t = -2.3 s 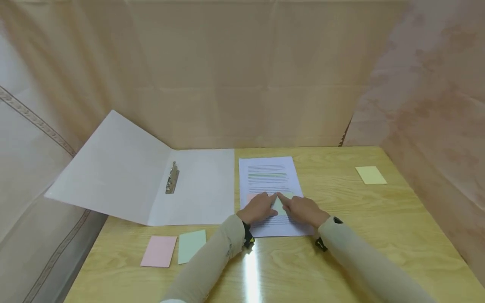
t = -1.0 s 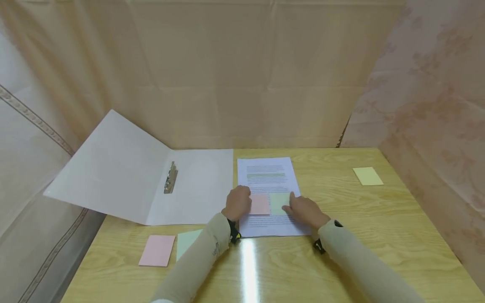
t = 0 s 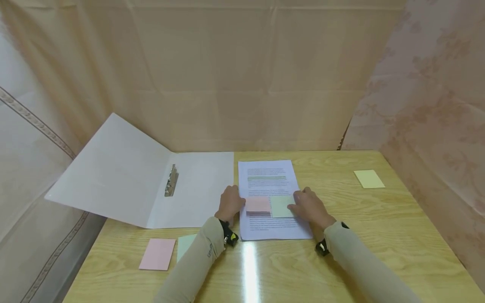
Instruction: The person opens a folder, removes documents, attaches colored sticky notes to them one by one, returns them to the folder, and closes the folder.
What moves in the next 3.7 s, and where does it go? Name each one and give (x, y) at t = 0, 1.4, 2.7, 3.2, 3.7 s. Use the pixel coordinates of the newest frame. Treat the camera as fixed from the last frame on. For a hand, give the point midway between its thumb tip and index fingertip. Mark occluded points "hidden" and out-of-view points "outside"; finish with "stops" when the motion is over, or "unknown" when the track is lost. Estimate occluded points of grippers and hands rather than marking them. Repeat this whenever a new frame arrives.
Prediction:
left hand: (241, 198) (243, 196) (262, 198) (269, 194) (270, 196)
right hand: (293, 204) (299, 195) (293, 188) (278, 194) (270, 205)

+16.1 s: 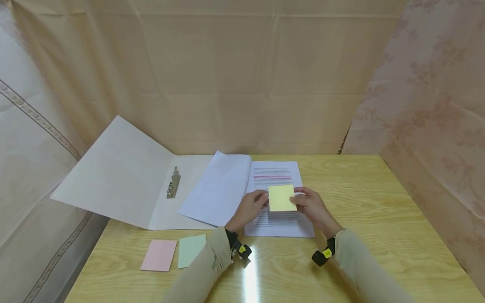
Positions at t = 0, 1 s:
right hand: (293, 194) (282, 198)

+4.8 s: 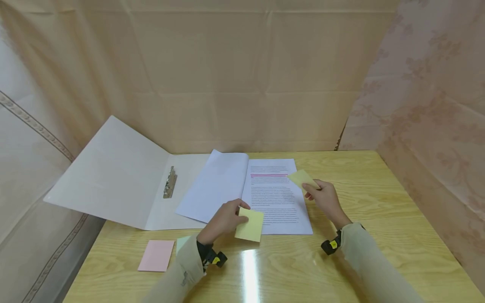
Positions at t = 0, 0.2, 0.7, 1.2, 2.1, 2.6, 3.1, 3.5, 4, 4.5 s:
yellow sticky note pad: (249, 225) (245, 231) (234, 247) (228, 253) (223, 255) stops
single yellow sticky note: (303, 180) (303, 180) (303, 180) (303, 181) (301, 181) (299, 182) (294, 183) (287, 182) (278, 188) (276, 195)
left hand: (249, 214) (245, 220) (233, 236) (225, 243) (223, 240) (236, 220) (247, 203) (256, 193) (266, 186) (270, 192)
right hand: (304, 185) (304, 185) (305, 185) (304, 185) (304, 186) (302, 187) (297, 187) (292, 186) (284, 190) (281, 194)

